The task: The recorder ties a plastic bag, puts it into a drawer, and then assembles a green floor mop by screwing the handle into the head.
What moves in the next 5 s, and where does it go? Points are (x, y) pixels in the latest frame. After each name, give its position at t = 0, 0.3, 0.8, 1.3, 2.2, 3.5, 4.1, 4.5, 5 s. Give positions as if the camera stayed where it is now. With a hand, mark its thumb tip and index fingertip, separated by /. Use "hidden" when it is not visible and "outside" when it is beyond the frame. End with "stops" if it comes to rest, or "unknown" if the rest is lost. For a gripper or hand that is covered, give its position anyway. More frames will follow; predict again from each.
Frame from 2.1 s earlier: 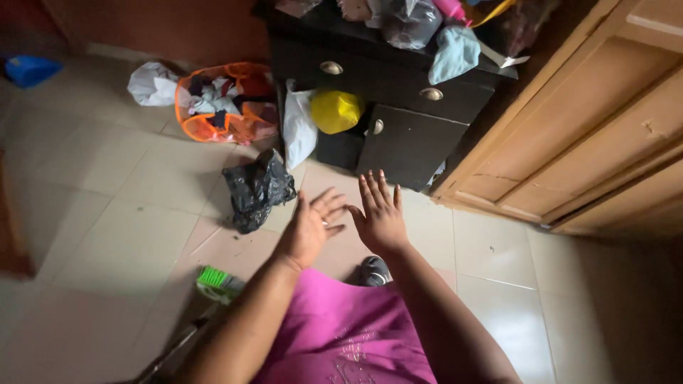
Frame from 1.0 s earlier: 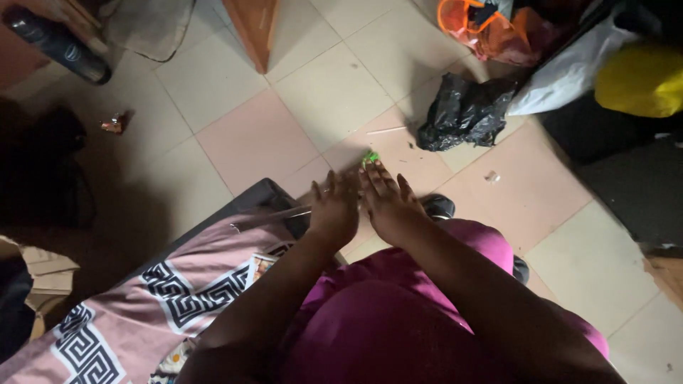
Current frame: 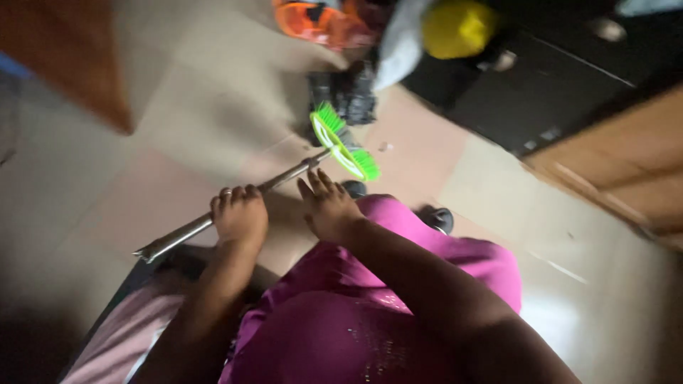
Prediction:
green broom with metal handle: (286, 176) (401, 181) (558, 248) (621, 313) (662, 303) (682, 330) outside outside outside
left hand: (251, 195)/(250, 200) (382, 184)/(376, 183) (536, 224)/(526, 204) (618, 273)/(607, 269) (662, 273)/(655, 265) outside outside/(661, 377) outside (668, 366)/(669, 356)
right hand: (309, 218)/(302, 180) (387, 195)/(407, 158) (551, 258)/(548, 256) (598, 320)/(611, 320) (621, 298)/(627, 296) (627, 317)/(629, 317) outside (649, 347)/(640, 353) (607, 362)/(600, 369)

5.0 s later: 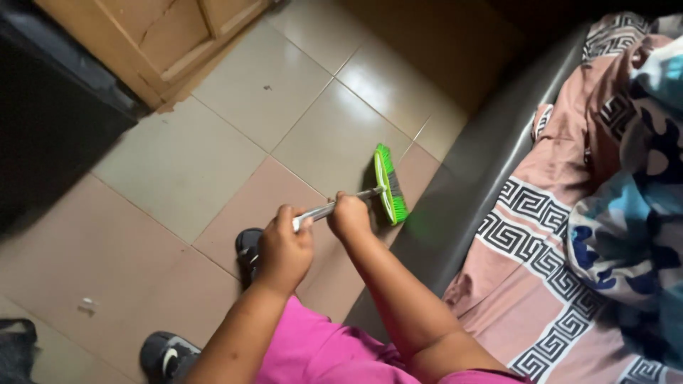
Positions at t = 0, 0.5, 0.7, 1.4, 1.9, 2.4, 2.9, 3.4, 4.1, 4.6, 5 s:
green broom with metal handle: (354, 198) (234, 210) (265, 220) (164, 257) (173, 165) (290, 104) (210, 121) (145, 204) (46, 307) (112, 248) (73, 304)
left hand: (313, 218)/(303, 212) (161, 267)/(144, 262) (185, 256)/(170, 251) (77, 325)/(54, 321) (121, 230)/(93, 233) (256, 143)/(247, 133) (169, 184)/(157, 181) (41, 295)/(45, 294) outside outside outside
right hand: (331, 199)/(338, 205) (223, 218)/(229, 215) (250, 222)/(261, 217) (160, 264)/(165, 262) (191, 175)/(189, 173) (293, 121)/(293, 115) (215, 149)/(216, 149) (151, 233)/(149, 227) (67, 312)/(74, 297) (132, 249)/(142, 235) (90, 312)/(104, 298)

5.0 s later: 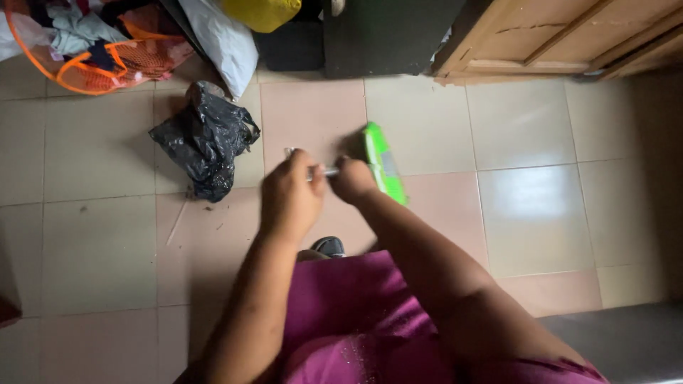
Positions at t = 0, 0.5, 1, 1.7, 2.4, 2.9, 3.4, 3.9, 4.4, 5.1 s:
green broom with metal handle: (357, 169) (291, 153) (412, 134) (272, 169) (329, 190) (237, 194) (206, 179) (222, 211) (185, 192) (371, 100)
left hand: (321, 166)/(309, 166) (254, 179)/(243, 184) (374, 167)/(364, 155) (253, 224)/(240, 220) (277, 192)/(264, 183) (205, 182)/(191, 172) (121, 179)/(89, 160) (170, 223)/(149, 209) (121, 252)/(84, 238) (324, 108)/(314, 101)
right hand: (328, 175)/(338, 174) (275, 171)/(281, 164) (401, 149)/(401, 147) (264, 194)/(269, 194) (298, 190)/(303, 187) (222, 186)/(217, 184) (204, 184)/(213, 175) (226, 201)/(215, 203) (210, 176)/(200, 185) (340, 126)/(348, 114)

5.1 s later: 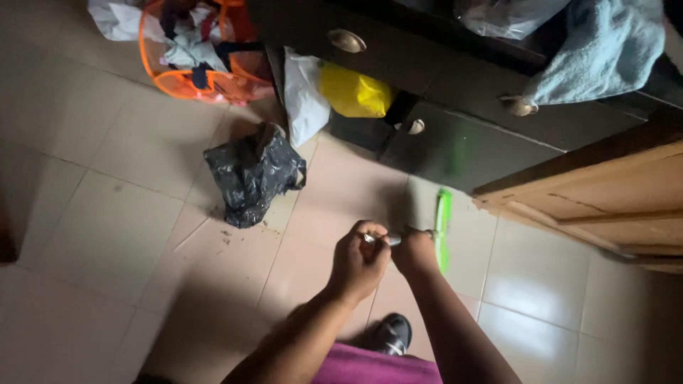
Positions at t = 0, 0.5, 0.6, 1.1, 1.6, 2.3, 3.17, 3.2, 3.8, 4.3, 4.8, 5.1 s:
green broom with metal handle: (418, 236) (392, 211) (366, 202) (221, 190) (319, 255) (233, 236) (208, 309) (212, 317) (300, 326) (356, 363) (360, 327) (287, 262)
left hand: (387, 239)/(382, 231) (369, 226)/(365, 216) (342, 220)/(335, 209) (183, 215)/(177, 202) (290, 282)/(284, 279) (234, 234)/(227, 239) (220, 330)/(208, 317) (224, 332)/(208, 320) (324, 289)/(295, 310) (346, 340)/(355, 336) (363, 295)/(362, 303) (297, 227)/(292, 238)
right hand: (386, 235)/(395, 228) (384, 224)/(384, 221) (358, 220)/(361, 216) (229, 204)/(232, 208) (323, 261)/(316, 265) (253, 232)/(241, 239) (247, 287)/(237, 292) (248, 289)/(237, 292) (295, 314)/(293, 309) (351, 332)/(344, 330) (357, 302)/(354, 304) (295, 237)/(287, 242)

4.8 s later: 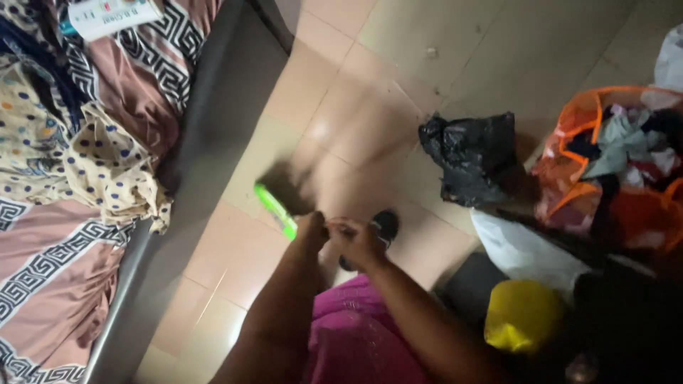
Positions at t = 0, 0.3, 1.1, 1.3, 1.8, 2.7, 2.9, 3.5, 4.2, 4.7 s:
green broom with metal handle: (303, 222) (387, 165) (215, 259) (239, 235) (346, 157) (365, 149) (381, 113) (406, 131) (336, 147) (349, 126)
left hand: (328, 229)/(321, 226) (416, 180)/(405, 172) (238, 244)/(239, 250) (264, 231)/(267, 235) (385, 175)/(374, 170) (394, 154)/(390, 155) (406, 124)/(405, 126) (429, 154)/(426, 151) (352, 172)/(350, 165) (374, 146)/(367, 142)
right hand: (332, 230)/(330, 226) (420, 186)/(416, 174) (244, 248)/(240, 247) (283, 235)/(277, 235) (408, 220)/(402, 208) (394, 185)/(389, 170) (412, 176)/(405, 158) (457, 160)/(454, 152) (380, 187)/(376, 175) (383, 159)/(386, 152)

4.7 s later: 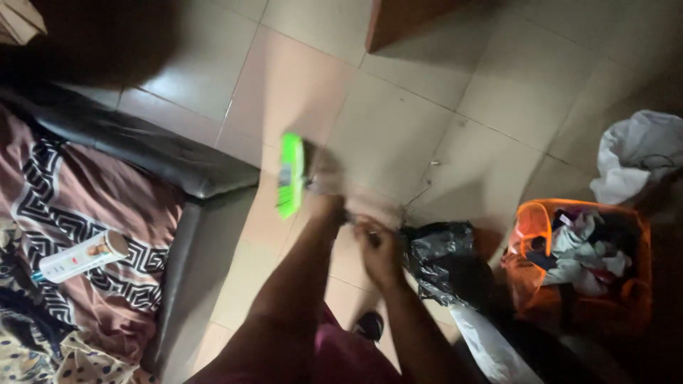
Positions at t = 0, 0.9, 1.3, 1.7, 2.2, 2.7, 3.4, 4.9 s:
green broom with metal handle: (320, 194) (268, 174) (374, 169) (302, 197) (362, 169) (318, 154) (329, 145) (269, 268)
left hand: (347, 207)/(339, 203) (293, 193)/(290, 199) (396, 197)/(390, 193) (336, 223)/(332, 226) (377, 179)/(376, 186) (325, 193)/(326, 186) (348, 187)/(346, 183) (242, 241)/(254, 227)
right hand: (358, 227)/(359, 219) (300, 224)/(297, 211) (395, 254)/(398, 239) (349, 258)/(345, 241) (374, 210)/(378, 194) (323, 226)/(333, 203) (311, 183)/(321, 176) (269, 255)/(289, 244)

